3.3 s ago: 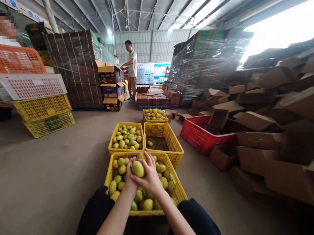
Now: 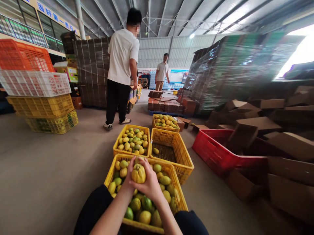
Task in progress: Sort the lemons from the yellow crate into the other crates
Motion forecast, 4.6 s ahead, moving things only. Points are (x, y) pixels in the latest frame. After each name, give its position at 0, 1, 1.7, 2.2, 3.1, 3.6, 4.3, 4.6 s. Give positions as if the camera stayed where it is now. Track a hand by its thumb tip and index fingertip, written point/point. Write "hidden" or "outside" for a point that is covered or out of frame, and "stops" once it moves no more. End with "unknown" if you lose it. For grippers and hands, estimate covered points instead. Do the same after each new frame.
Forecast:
small green lemon: hidden (130, 157) (125, 153) (122, 155) (130, 157) (129, 157) (136, 150) (136, 151)
large bumpy yellow lemon: (139, 173) (158, 163) (161, 164) (158, 164) (161, 168) (155, 168) (157, 164) (157, 164)
left hand: (138, 164)/(136, 159) (129, 149)/(131, 148) (122, 148)/(127, 146) (120, 152)/(123, 147) (128, 151)/(133, 150) (124, 152)/(127, 150) (130, 145)/(139, 150) (130, 146)/(140, 151)
right hand: (130, 183)/(135, 164) (148, 160)/(156, 157) (158, 157)/(167, 160) (162, 157)/(158, 157) (165, 158)/(159, 158) (160, 158)/(154, 157) (161, 158)/(154, 157) (161, 159)/(154, 160)

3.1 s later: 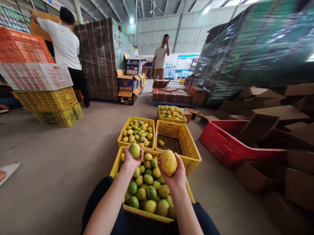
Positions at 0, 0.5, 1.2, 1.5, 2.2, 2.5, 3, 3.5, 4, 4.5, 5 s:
small green lemon: (135, 151) (134, 150) (141, 144) (141, 145) (136, 144) (140, 145) (137, 144) (134, 143) (141, 146) (140, 144) (142, 141)
large bumpy yellow lemon: (168, 163) (162, 162) (164, 158) (163, 158) (160, 159) (161, 157) (161, 146) (158, 150) (159, 149) (156, 148) (156, 146)
left hand: (133, 145)/(138, 143) (128, 146)/(132, 144) (135, 138)/(144, 144) (135, 139)/(145, 145) (131, 142)/(142, 141) (136, 142)/(145, 141) (133, 137)/(135, 136) (139, 141)/(137, 138) (147, 147)/(140, 140) (146, 145)/(137, 141) (140, 138)/(140, 140)
right hand: (173, 152)/(166, 152) (167, 152)/(161, 151) (168, 152)/(161, 151) (168, 153)/(160, 154) (164, 152)/(157, 156) (161, 152)/(160, 152) (158, 142)/(158, 141) (150, 151)/(158, 146) (153, 155)/(162, 144) (148, 153)/(156, 146) (156, 149)/(160, 146)

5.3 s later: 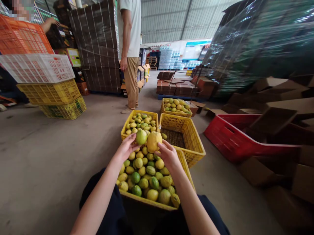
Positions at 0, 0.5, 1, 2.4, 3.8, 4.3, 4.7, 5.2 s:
small green lemon: (141, 137) (134, 143) (142, 142) (133, 136) (135, 141) (131, 141) (140, 142) (139, 143)
large bumpy yellow lemon: (154, 142) (148, 147) (171, 145) (173, 144) (176, 148) (177, 147) (179, 147) (174, 150)
left hand: (137, 135)/(137, 135) (142, 143)/(137, 141) (138, 135)/(145, 137) (129, 132)/(137, 131) (132, 136)/(136, 135) (128, 135)/(136, 136) (139, 138)/(144, 134) (135, 134)/(139, 134)
right hand: (157, 143)/(159, 139) (142, 145)/(145, 143) (176, 139)/(172, 139) (177, 138)/(170, 138) (178, 142)/(175, 140) (178, 145)/(178, 141) (180, 143)/(177, 139) (178, 141)/(172, 141)

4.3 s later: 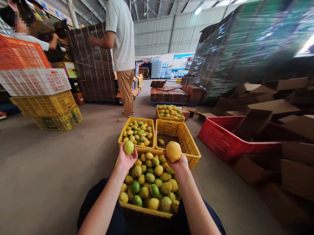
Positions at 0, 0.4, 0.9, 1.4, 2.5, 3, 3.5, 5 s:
small green lemon: (129, 148) (138, 148) (136, 149) (138, 151) (139, 151) (133, 152) (144, 201) hidden
large bumpy yellow lemon: (173, 151) (175, 151) (171, 154) (163, 155) (170, 153) (170, 151) (172, 151) (162, 168)
left hand: (126, 142)/(133, 143) (136, 145)/(141, 140) (133, 141)/(136, 141) (136, 142)/(137, 142) (137, 147)/(142, 144) (130, 147)/(137, 144) (155, 203)/(153, 198) (145, 174)/(142, 173)
right hand: (174, 149)/(173, 145) (175, 147)/(172, 144) (173, 145)/(168, 145) (163, 143)/(159, 144) (172, 146)/(165, 143) (172, 149)/(166, 143) (176, 147)/(169, 143) (162, 160)/(160, 161)

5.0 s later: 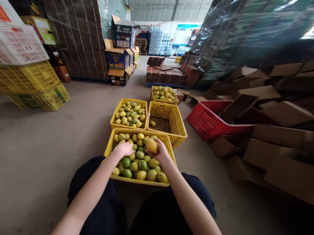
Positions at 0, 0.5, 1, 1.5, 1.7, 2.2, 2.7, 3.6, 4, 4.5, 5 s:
large bumpy yellow lemon: (152, 146) (165, 122) (161, 127) stops
smooth plump yellow lemon: hidden (145, 144) (145, 144) (138, 143) (135, 142) (151, 132) (189, 141) (192, 138) (155, 136) (149, 132) (154, 133)
oval ridged yellow lemon: hidden hidden hidden hidden hidden hidden hidden (146, 127) (140, 136) (140, 135) (143, 136)
left hand: (136, 153)/(134, 151) (130, 146)/(129, 143) (133, 148)/(131, 146) (131, 143)/(128, 142) (130, 144)/(128, 143) (135, 152)/(133, 150) (149, 166)/(148, 164) (143, 121)/(149, 121) (135, 126)/(143, 125) (138, 125)/(146, 126) (140, 130)/(147, 130)
right hand: (153, 140)/(152, 141) (161, 121)/(161, 122) (147, 151)/(149, 146) (146, 154)/(148, 147) (144, 150)/(148, 148) (173, 127)/(158, 128) (188, 132)/(178, 129) (174, 132)/(168, 127) (159, 129)/(155, 131) (159, 130)/(152, 130) (160, 133)/(153, 132)

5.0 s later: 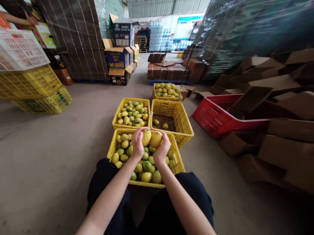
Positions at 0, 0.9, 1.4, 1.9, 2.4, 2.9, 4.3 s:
oval ridged yellow lemon: (146, 137) (141, 136) (140, 136) (141, 142) (143, 140) (139, 135) (138, 133)
left hand: (142, 131)/(150, 131) (136, 128)/(142, 127) (135, 127)/(141, 127) (140, 126)/(145, 138) (139, 124)/(145, 132) (136, 128)/(139, 127) (134, 125)/(137, 123)
right hand: (164, 134)/(156, 132) (155, 131)/(152, 131) (156, 129)/(150, 131) (161, 136)/(151, 138) (166, 133)/(153, 134) (155, 131)/(153, 130) (160, 137)/(158, 135)

